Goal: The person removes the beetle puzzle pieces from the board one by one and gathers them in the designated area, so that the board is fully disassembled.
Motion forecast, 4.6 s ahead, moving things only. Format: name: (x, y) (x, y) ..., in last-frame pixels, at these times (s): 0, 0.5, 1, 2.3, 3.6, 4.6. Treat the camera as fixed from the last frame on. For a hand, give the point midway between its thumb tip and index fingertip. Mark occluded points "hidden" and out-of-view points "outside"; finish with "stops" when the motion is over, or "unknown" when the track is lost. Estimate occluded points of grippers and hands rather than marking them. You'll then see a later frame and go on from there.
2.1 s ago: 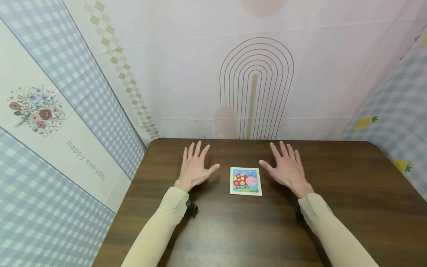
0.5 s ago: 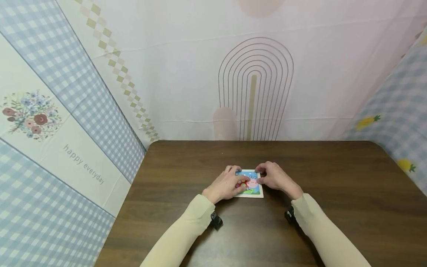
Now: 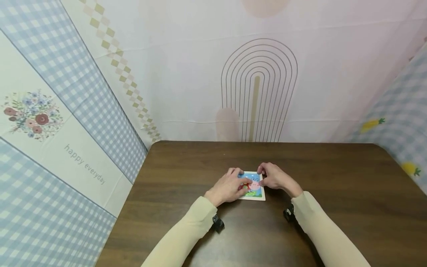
blue corner puzzle piece: (256, 177) (256, 177) (256, 177) (256, 177) (255, 176) (285, 173)
right hand: (260, 179) (260, 181) (260, 179) (259, 179) (258, 177) (288, 175)

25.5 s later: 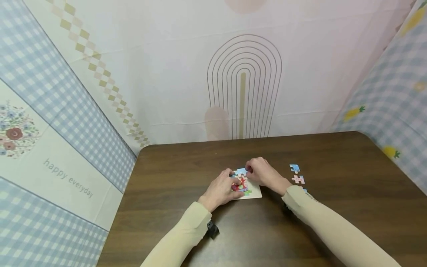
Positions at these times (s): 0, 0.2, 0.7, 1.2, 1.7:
blue edge puzzle piece: (241, 172) (243, 173) (269, 170) (280, 166) (281, 166)
right hand: (248, 172) (251, 174) (276, 171) (287, 168) (289, 167)

